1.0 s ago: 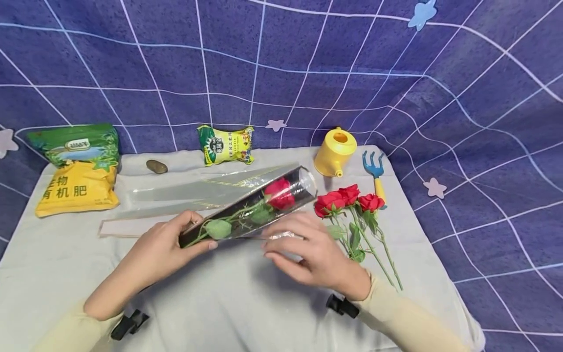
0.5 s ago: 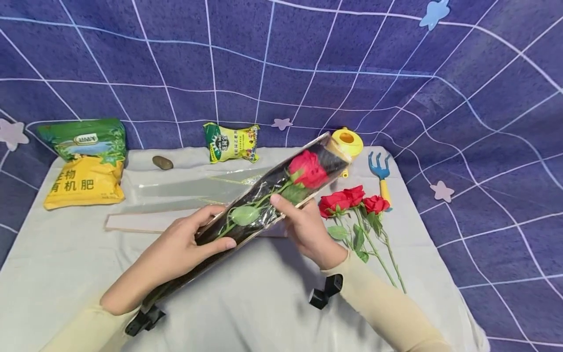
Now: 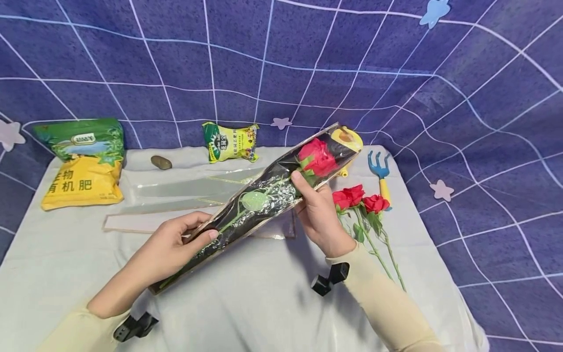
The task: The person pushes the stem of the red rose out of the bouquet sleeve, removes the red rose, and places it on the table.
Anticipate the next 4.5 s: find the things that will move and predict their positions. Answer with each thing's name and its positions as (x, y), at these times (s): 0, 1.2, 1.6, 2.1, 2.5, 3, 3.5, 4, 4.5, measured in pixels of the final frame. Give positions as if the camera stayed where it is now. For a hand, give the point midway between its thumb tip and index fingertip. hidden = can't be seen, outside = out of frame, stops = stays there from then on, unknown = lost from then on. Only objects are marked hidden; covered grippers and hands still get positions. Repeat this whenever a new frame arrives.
long-stemmed red rose: (286, 180) (288, 168) (303, 166) (308, 159) (314, 154) (319, 153) (326, 152) (333, 152) (325, 145)
black bouquet sleeve: (255, 205) (257, 201) (262, 201) stops
left hand: (214, 231) (220, 235) (218, 238) (210, 241) (216, 240) (219, 237) (211, 239) (211, 238) (223, 240)
right hand: (291, 168) (266, 183) (283, 173) (294, 162) (282, 171) (280, 174) (294, 166) (309, 159) (291, 166)

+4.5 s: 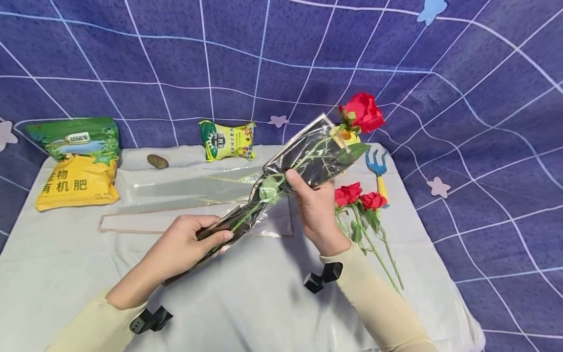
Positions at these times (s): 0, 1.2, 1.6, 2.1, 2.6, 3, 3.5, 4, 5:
long-stemmed red rose: (323, 143) (327, 148) (322, 153) (329, 148) (340, 142) (336, 140) (337, 160) (338, 164) (366, 218)
black bouquet sleeve: (261, 198) (252, 207) (250, 208) (251, 212) (251, 210) (248, 208) (246, 223) (244, 226) (205, 258)
left hand: (221, 239) (224, 232) (217, 238) (225, 234) (223, 238) (215, 239) (216, 250) (212, 254) (190, 261)
right hand: (288, 165) (281, 174) (288, 169) (282, 176) (290, 169) (346, 161) (335, 157) (336, 163) (359, 203)

